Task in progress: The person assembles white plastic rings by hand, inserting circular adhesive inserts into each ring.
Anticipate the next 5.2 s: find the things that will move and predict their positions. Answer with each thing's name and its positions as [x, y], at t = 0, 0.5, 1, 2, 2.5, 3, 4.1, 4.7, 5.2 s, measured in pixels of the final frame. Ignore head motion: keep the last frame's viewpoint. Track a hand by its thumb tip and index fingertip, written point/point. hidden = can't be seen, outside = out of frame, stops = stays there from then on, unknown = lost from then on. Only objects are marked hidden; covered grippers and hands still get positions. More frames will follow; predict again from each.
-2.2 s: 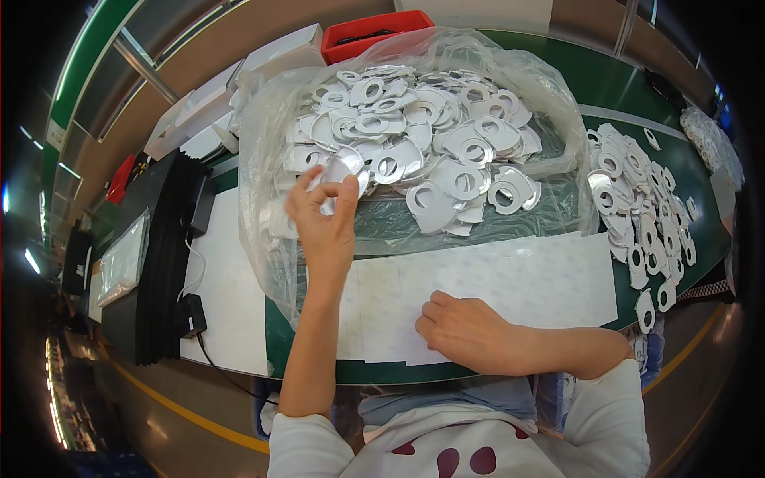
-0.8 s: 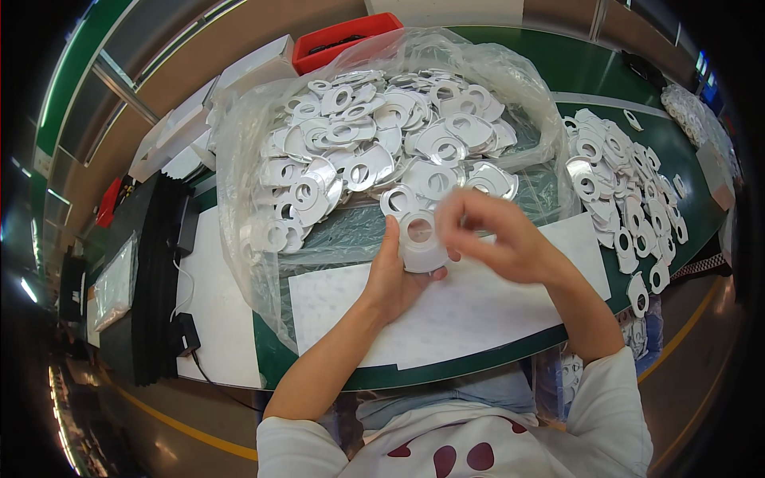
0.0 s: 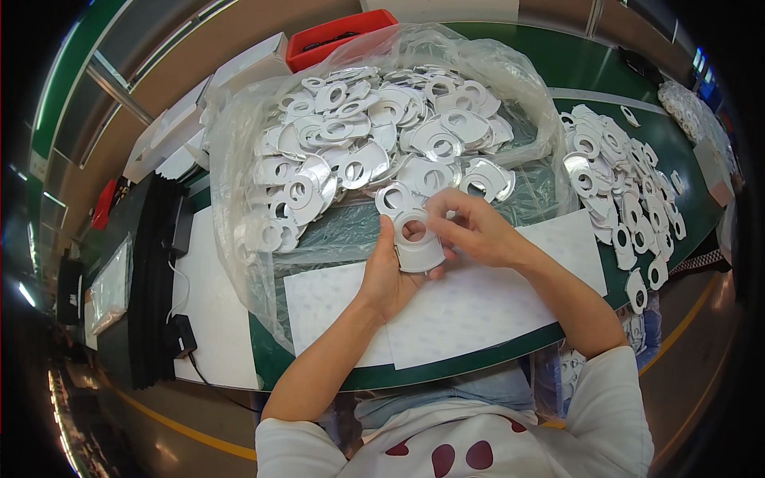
white plastic ring plate: [417, 243] [417, 242] [417, 242] [433, 255] [435, 259] hidden hidden hidden hidden
white plastic ring plate: [304, 197] [304, 197] [304, 197] [304, 197] [304, 197] [299, 199] [367, 239] [363, 210] [414, 245]
clear round sticker: [415, 228] [413, 228] [413, 228] [427, 233] [439, 245] hidden hidden hidden hidden
clear round sticker: hidden hidden hidden hidden hidden hidden hidden [422, 215] [411, 232]
left hand: [381, 215]/[432, 218] [379, 215]/[431, 217] [381, 213]/[426, 224] [425, 227]/[443, 224] [386, 214]/[444, 224] [312, 193]/[297, 191] [367, 271]/[354, 248] [368, 235]/[371, 228] [387, 221]/[427, 218]
right hand: [431, 224]/[432, 224] [430, 225]/[431, 225] [430, 226]/[432, 226] [441, 225]/[446, 226] [454, 246]/[467, 232] [605, 120]/[602, 116] [397, 292]/[394, 271] [437, 234]/[438, 230] [430, 234]/[429, 233]

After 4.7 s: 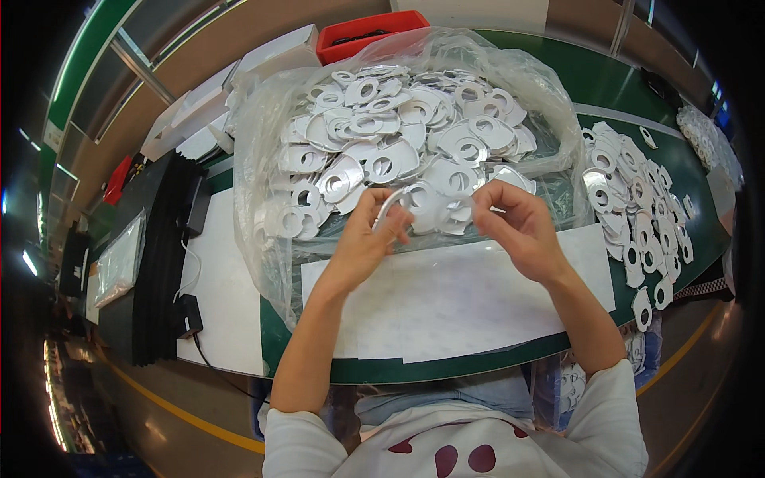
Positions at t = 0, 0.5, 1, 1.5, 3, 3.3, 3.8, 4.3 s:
white plastic ring plate: [392, 206] [443, 242] [444, 242] [444, 242] [472, 258] [657, 146] hidden hidden
pile of white plastic rings: [637, 207] [637, 207] [637, 207] [637, 207] [637, 207] [637, 207] [671, 239] [687, 261]
clear round sticker: [459, 213] [441, 230] [442, 231] [442, 231] [470, 245] [667, 138] hidden hidden
left hand: [400, 229]/[402, 223] [418, 218]/[457, 218] [418, 219]/[457, 220] [418, 218]/[453, 222] [423, 213]/[489, 239] [480, 280]/[473, 251] [485, 329]/[474, 305] unknown
right hand: [472, 232]/[472, 228] [459, 233]/[458, 232] [459, 235]/[463, 239] [459, 237]/[464, 239] [492, 232]/[495, 224] [680, 159]/[673, 153] [688, 290]/[709, 271] [675, 256]/[685, 241]

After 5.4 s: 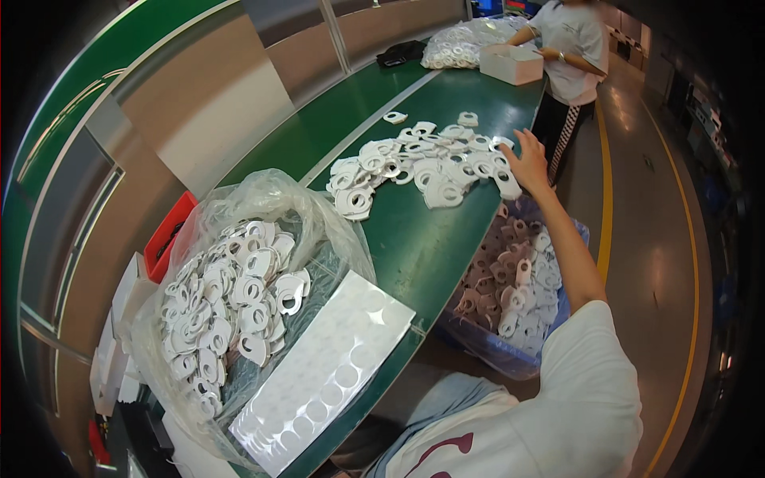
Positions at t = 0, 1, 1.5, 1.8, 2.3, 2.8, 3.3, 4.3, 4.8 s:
pile of white plastic rings: [430, 164] [420, 151] [517, 198] [520, 277] stops
left hand: outside [400, 133]/[373, 125] [536, 180]/[505, 155] [510, 178]/[490, 151] [439, 165]/[410, 156] [441, 177]/[417, 174] [451, 174]/[430, 169] [492, 183]/[476, 179] [496, 226]/[478, 206]
right hand: [502, 148]/[516, 132] [407, 112]/[413, 105] [502, 132]/[503, 133] [473, 116]/[482, 102] [384, 131]/[394, 116] [503, 193]/[504, 170] [510, 296]/[535, 269] [504, 294]/[513, 277] [541, 352]/[545, 346]

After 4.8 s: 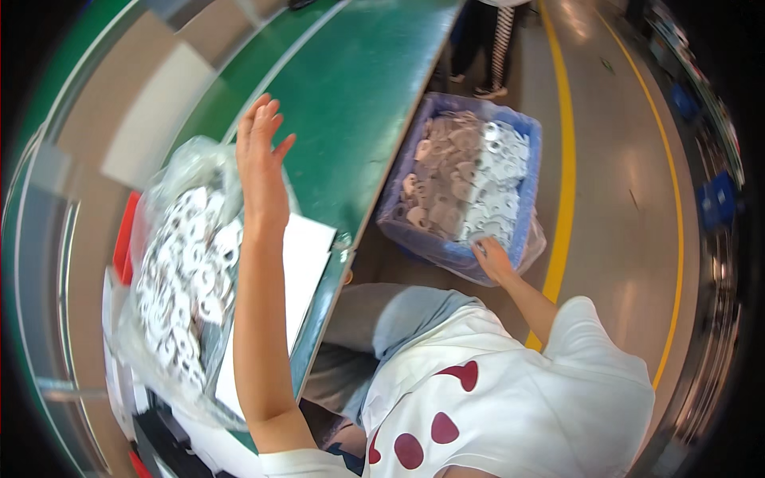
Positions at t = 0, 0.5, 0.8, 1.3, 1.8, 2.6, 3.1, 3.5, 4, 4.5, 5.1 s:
clear plastic bag of white rings: [189, 275] [189, 275] [189, 275] [158, 288] [166, 278] [164, 278] [176, 265] [181, 274] stops
white sheet of round stickers: [295, 299] [295, 299] [295, 299] [295, 299] [295, 299] [295, 299] [295, 299] [295, 299] [295, 299] [295, 299] [276, 327]
left hand: [263, 112]/[271, 102] outside unknown
right hand: [471, 252]/[477, 245] [414, 299]/[419, 282] [311, 238]/[310, 217] [88, 267]/[83, 267] [105, 265]/[104, 262] [71, 253]/[71, 253] [108, 212]/[116, 189] [103, 235]/[114, 235] [122, 253]/[114, 227] unknown

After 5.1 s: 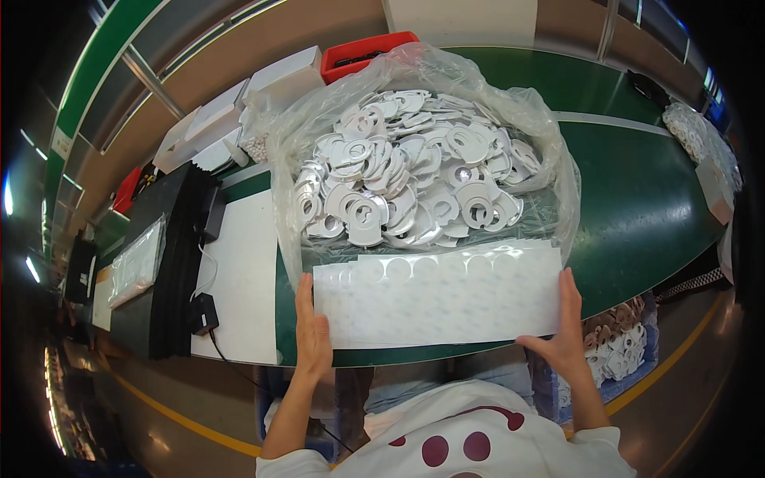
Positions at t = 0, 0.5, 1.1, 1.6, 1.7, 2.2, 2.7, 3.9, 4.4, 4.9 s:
white sheet of round stickers: [436, 298] [447, 285] stops
left hand: [329, 314]/[312, 276] [384, 302]/[352, 267] [525, 249]/[523, 226] [531, 237]/[517, 226] [532, 236]/[516, 224] [521, 231]/[513, 217] [511, 230]/[497, 198] [526, 276]/[524, 229] [537, 290]/[547, 256] [468, 182]/[482, 164]
right hand: [526, 335]/[563, 272] [535, 284]/[560, 228] [540, 166]/[546, 146] [558, 224]/[557, 220] [557, 221]/[556, 216] [564, 216]/[562, 214] [516, 188]/[521, 141] [450, 142]/[441, 102] [524, 177]/[522, 173] [538, 217]/[537, 211]

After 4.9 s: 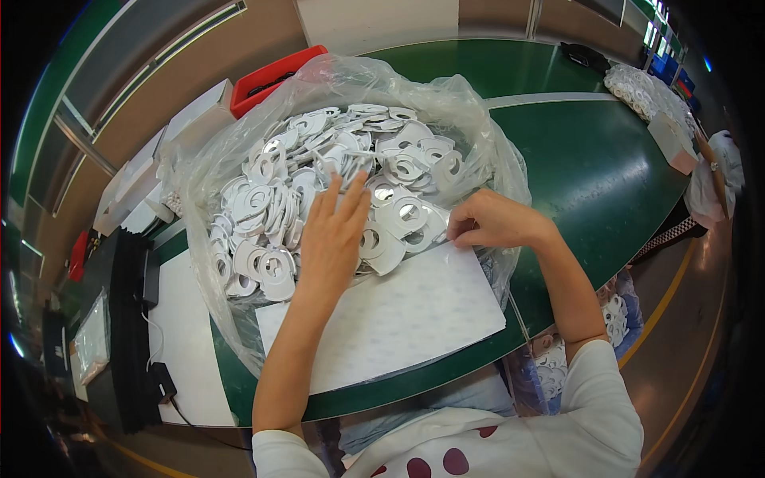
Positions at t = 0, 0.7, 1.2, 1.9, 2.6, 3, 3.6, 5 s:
left hand: [354, 222]/[369, 193] [378, 266]/[383, 237] [372, 213]/[412, 230] [385, 218]/[417, 212] [369, 223]/[411, 218] [369, 220]/[408, 223] [371, 220]/[410, 223] [372, 219]/[416, 214]
right hand: [462, 245]/[460, 237] [469, 259]/[469, 244] [463, 255]/[462, 243] [464, 253]/[467, 245] [461, 238]/[464, 235] [461, 245]/[468, 241] [466, 288]/[467, 281] [426, 211]/[427, 214]

